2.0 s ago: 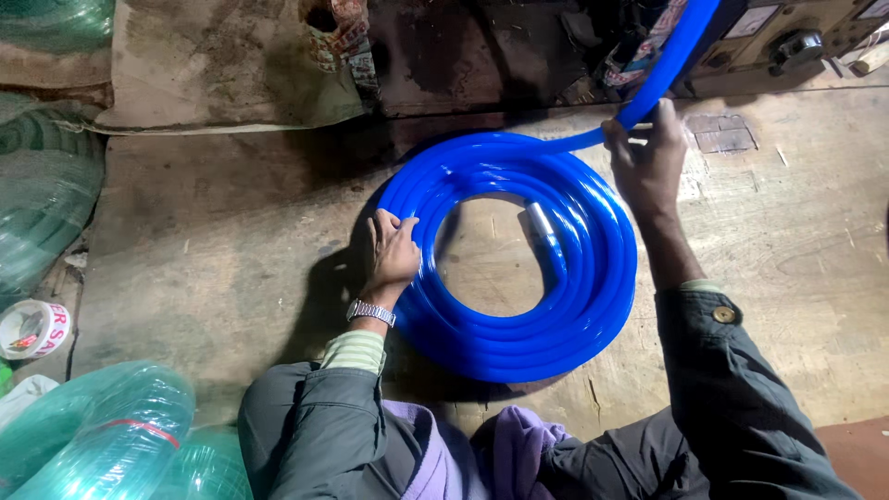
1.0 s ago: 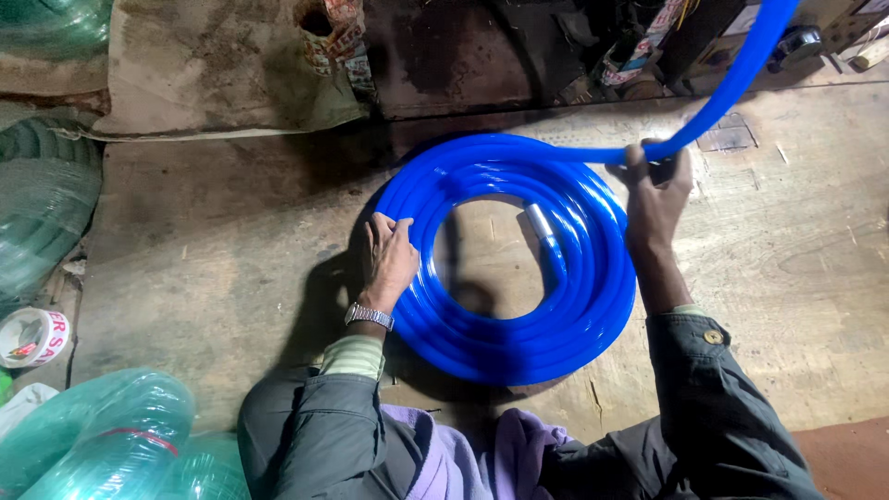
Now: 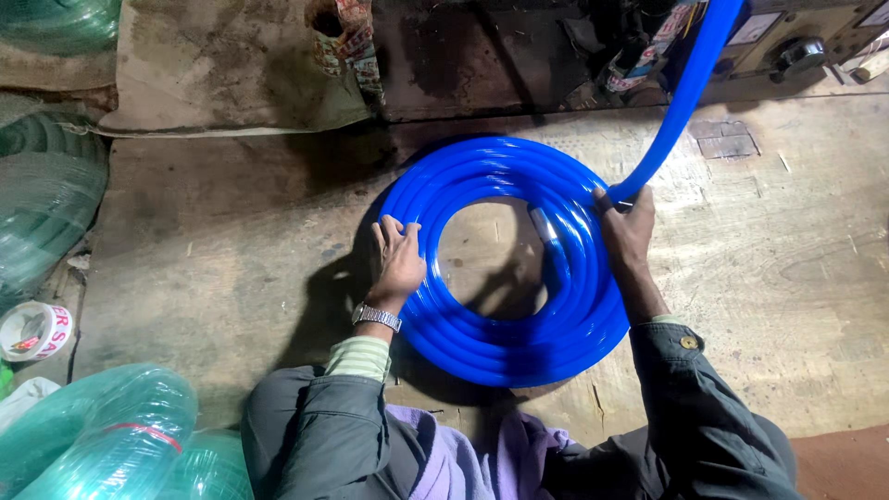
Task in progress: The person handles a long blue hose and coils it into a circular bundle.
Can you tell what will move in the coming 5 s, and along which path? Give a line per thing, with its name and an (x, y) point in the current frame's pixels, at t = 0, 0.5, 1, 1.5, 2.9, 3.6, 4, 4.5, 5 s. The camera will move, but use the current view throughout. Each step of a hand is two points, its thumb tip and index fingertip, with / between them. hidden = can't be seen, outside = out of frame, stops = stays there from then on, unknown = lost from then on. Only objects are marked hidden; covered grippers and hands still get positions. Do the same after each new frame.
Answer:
long blue hose: (503, 169) (506, 170) (511, 171) (516, 175) (516, 177) (523, 187) (535, 187) (529, 181) (522, 177)
left hand: (418, 260)/(419, 231) (432, 282)/(451, 281) (426, 306)/(434, 309) (408, 255)/(419, 239) (457, 252)/(451, 231) (613, 305)/(609, 268) (569, 342)/(590, 352) (586, 320)/(574, 333) (570, 323)/(566, 340)
right hand: (595, 186)/(618, 188) (605, 197)/(629, 183) (634, 228)/(646, 218) (625, 247)/(642, 236) (600, 285)/(592, 251) (626, 281)/(621, 246) (609, 264)/(611, 253) (616, 257)/(627, 241) (615, 257)/(626, 244)

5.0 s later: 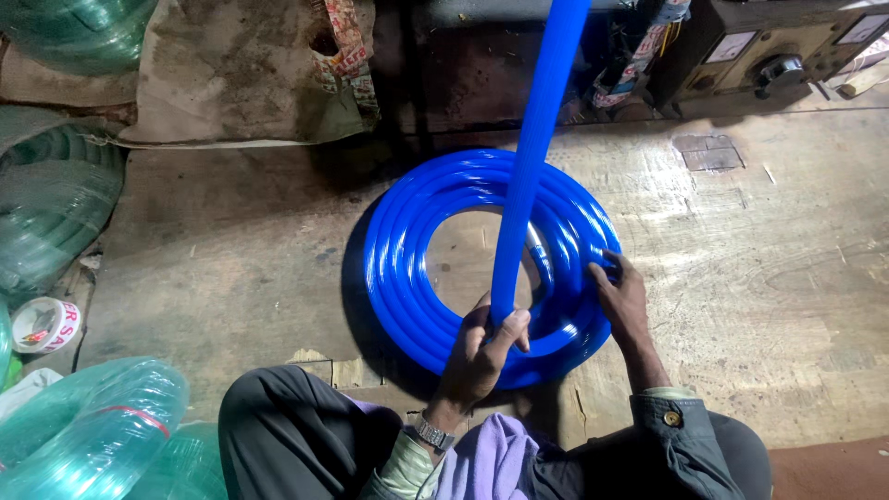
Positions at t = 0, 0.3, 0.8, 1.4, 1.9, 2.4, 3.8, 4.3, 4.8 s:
left hand: (524, 311)/(523, 329) (517, 313)/(518, 297) (454, 253)/(453, 242) (439, 241)/(447, 240) (439, 241)/(444, 245) (438, 259)/(434, 271) (415, 223)/(400, 212) (417, 232)/(402, 214) (412, 238)/(402, 222)
right hand: (588, 260)/(600, 248) (589, 261)/(601, 254) (583, 260)/(598, 250) (578, 266)/(592, 257) (579, 268)/(590, 254) (512, 327)/(511, 311) (512, 349)/(516, 344) (473, 350)/(480, 345) (506, 354)/(513, 345)

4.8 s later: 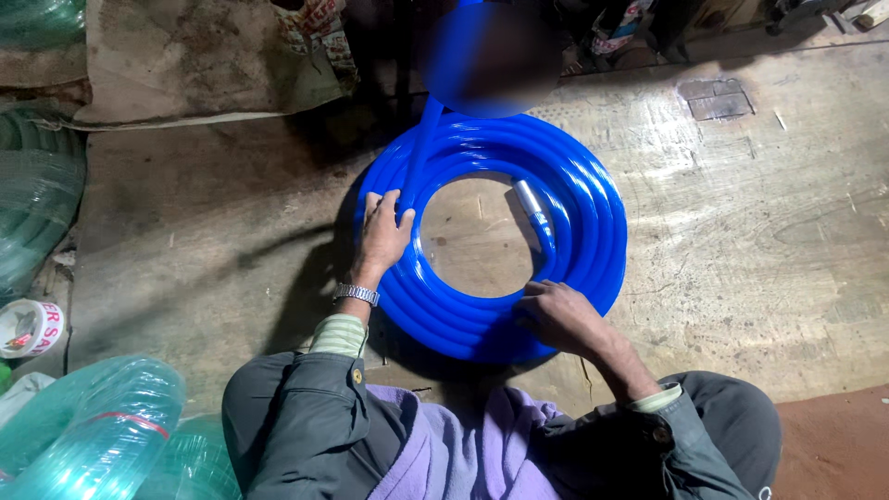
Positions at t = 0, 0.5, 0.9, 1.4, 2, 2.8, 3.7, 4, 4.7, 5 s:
left hand: (411, 211)/(398, 193) (411, 211)/(399, 193) (412, 218)/(404, 200) (411, 221)/(403, 196) (407, 222)/(404, 202) (410, 223)/(418, 198) (406, 220)/(414, 203) stops
right hand: (517, 326)/(523, 317) (444, 309)/(442, 288) (445, 310)/(440, 293) (414, 280)/(417, 259) (414, 281)/(409, 257) outside (628, 128)/(639, 104) (610, 146)/(627, 131) (598, 172)/(624, 170) (583, 180)/(612, 180)

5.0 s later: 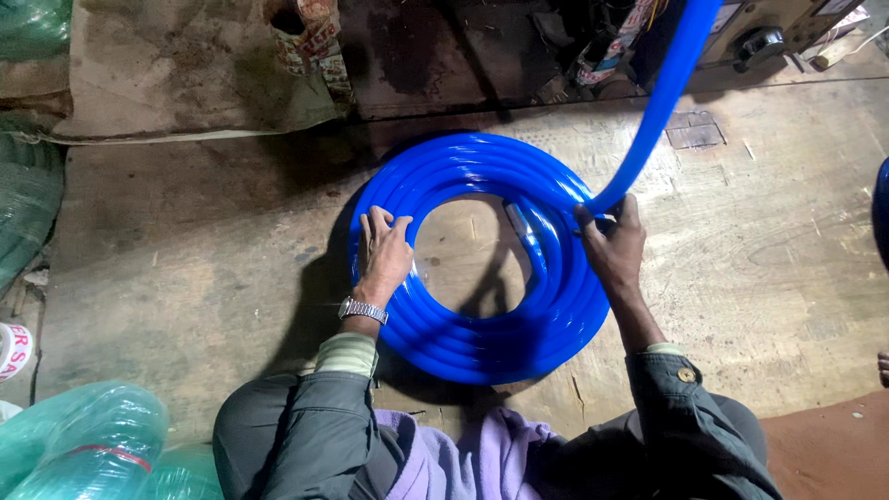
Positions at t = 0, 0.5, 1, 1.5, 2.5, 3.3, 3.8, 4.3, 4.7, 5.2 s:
long blue hose: (481, 167) (480, 164) (489, 167) (497, 169) (495, 171) (502, 172) stops
left hand: (402, 245)/(407, 224) (401, 246)/(406, 221) (408, 262)/(408, 237) (411, 270)/(407, 239) (432, 308)/(440, 305) (477, 283)/(482, 257) (512, 294)/(516, 279) (487, 298)/(497, 291) (478, 290)/(490, 280) (455, 234)/(453, 230)
right hand: (574, 202)/(601, 203) (573, 211)/(600, 216) (602, 229)/(627, 203) (610, 248)/(624, 241) (582, 264)/(597, 247) (582, 288)/(578, 241) (595, 262)/(595, 243) (565, 257)/(582, 253) (565, 266)/(583, 250) (565, 267)/(580, 249)

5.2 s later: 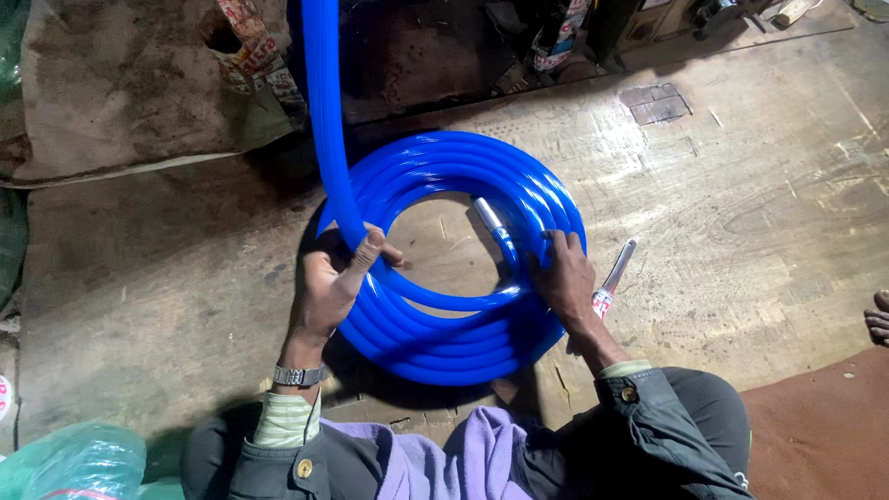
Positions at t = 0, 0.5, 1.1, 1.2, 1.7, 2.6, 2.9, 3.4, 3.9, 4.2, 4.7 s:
long blue hose: (451, 164) (450, 163) (454, 163) (454, 163) (453, 164) (441, 168) (442, 168) (443, 169) (440, 168) stops
left hand: (388, 238)/(391, 234) (399, 247)/(387, 229) (390, 250)/(380, 235) (391, 241)/(376, 226) (365, 226)/(346, 214) (375, 234)/(355, 212) (379, 239)/(361, 213) (377, 240)/(363, 212) (373, 246)/(367, 220) (376, 247)/(376, 222) (377, 245)/(380, 231)
right hand: (531, 256)/(544, 236) (525, 257)/(530, 238) (479, 325)/(473, 313) (479, 323)/(474, 314) (478, 325)/(479, 319) (471, 330)/(469, 333) (454, 329)/(448, 320) (431, 329)/(430, 319) (455, 337)/(456, 326) (469, 335)/(465, 331) (404, 317)/(399, 300)

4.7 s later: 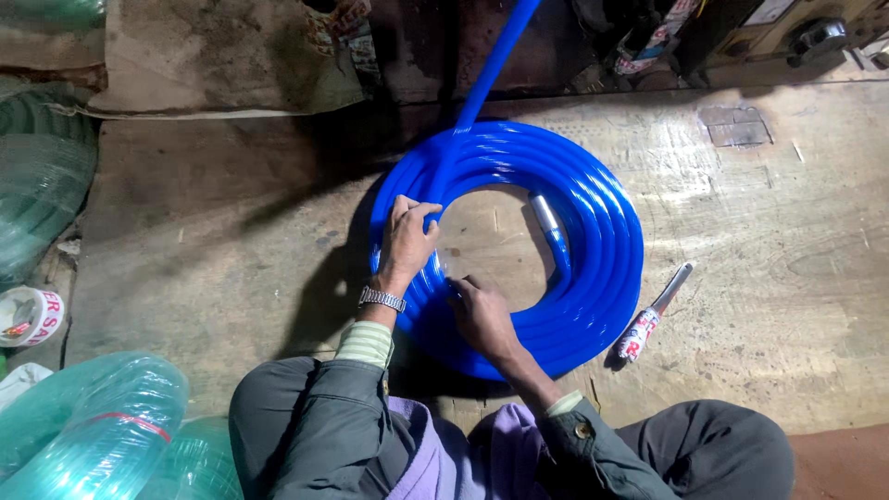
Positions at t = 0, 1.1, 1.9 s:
right hand: (450, 299)/(447, 281) (604, 100)/(618, 101) (631, 190)/(644, 177)

